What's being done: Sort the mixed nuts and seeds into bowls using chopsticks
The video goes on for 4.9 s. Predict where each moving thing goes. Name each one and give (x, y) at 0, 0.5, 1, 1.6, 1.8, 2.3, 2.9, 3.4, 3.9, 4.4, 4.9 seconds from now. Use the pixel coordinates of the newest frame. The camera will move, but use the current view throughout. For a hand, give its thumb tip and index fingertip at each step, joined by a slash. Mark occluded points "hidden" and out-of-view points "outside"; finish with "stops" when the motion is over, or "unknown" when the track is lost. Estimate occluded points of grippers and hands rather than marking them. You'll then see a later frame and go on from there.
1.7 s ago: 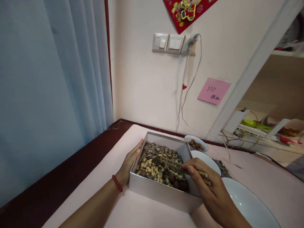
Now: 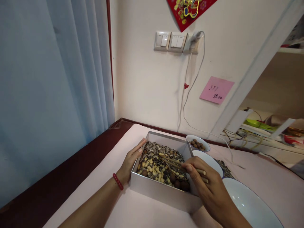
pair of wooden chopsticks: (181, 165) (213, 173) (284, 185) (198, 172) (193, 170) (194, 173) (285, 183) (216, 180) (190, 171) (207, 180) (284, 181)
right hand: (188, 166)/(185, 173) (231, 179)/(219, 178) outside/(288, 188) (206, 172)/(197, 177) (200, 169)/(194, 175) (202, 174)/(197, 180) outside/(290, 187) (233, 182)/(221, 183) (198, 172)/(192, 177) (221, 185)/(210, 187) outside/(289, 185)

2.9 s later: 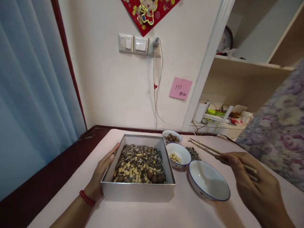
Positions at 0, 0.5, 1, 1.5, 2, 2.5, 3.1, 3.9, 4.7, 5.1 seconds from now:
pair of wooden chopsticks: (219, 156) (176, 168) (157, 166) (169, 171) (220, 155) (170, 161) (139, 158) (203, 153) (158, 156) (137, 154)
right hand: (231, 159)/(222, 158) (186, 166)/(179, 170) (163, 165)/(159, 172) (178, 172)/(171, 176) (232, 157)/(224, 157) (180, 161)/(173, 163) (143, 155)/(142, 162) (216, 153)/(207, 153) (165, 155)/(160, 157) (139, 150)/(138, 156)

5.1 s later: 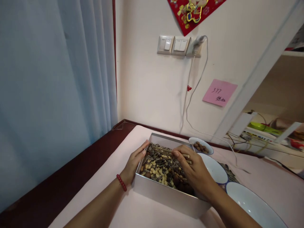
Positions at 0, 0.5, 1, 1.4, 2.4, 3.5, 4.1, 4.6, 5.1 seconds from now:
pair of wooden chopsticks: (172, 154) (169, 154) (198, 160) (278, 178) (170, 164) (285, 184) (194, 165) (172, 156) (191, 161)
right hand: (175, 151)/(172, 156) (173, 152)/(171, 159) (212, 161)/(203, 162) outside/(286, 179) (177, 164)/(173, 170) outside/(294, 186) (205, 165)/(196, 167) (178, 154)/(173, 159) (203, 161)/(194, 163)

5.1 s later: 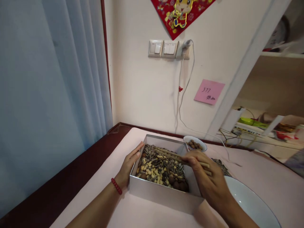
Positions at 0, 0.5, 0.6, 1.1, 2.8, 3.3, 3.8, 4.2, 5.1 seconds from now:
pair of wooden chopsticks: (181, 159) (266, 171) (259, 168) (181, 156) hidden (197, 166) (181, 153) (179, 151) (253, 143)
right hand: (191, 158)/(184, 161) (289, 172)/(274, 171) (279, 169)/(264, 168) (188, 153)/(181, 157) unknown

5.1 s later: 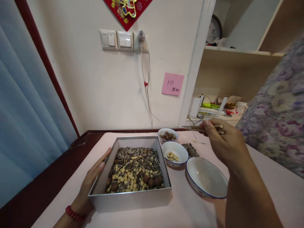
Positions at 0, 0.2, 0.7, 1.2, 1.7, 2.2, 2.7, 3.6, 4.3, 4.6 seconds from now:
pair of wooden chopsticks: (201, 129) (187, 129) (147, 153) (150, 150) (203, 130) (154, 145) (144, 152) (205, 129) (146, 152) (143, 154)
right hand: (204, 121)/(201, 127) (196, 123)/(188, 126) (147, 147)/(147, 155) (150, 144)/(150, 154) (205, 122)/(202, 127) (158, 139)/(154, 145) (145, 148)/(144, 156) (210, 122)/(204, 125) (146, 145)/(148, 154) (142, 147)/(145, 156)

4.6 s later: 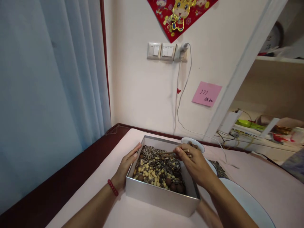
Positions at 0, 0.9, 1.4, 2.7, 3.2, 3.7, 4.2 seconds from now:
pair of wooden chopsticks: (175, 154) (184, 157) (184, 159) (241, 155) (176, 153) (173, 152) (208, 155)
right hand: (176, 147)/(177, 157) (186, 148)/(184, 157) (186, 150)/(184, 159) (258, 153)/(243, 153) (179, 148)/(176, 154) (176, 146)/(175, 155) (221, 157)/(210, 159)

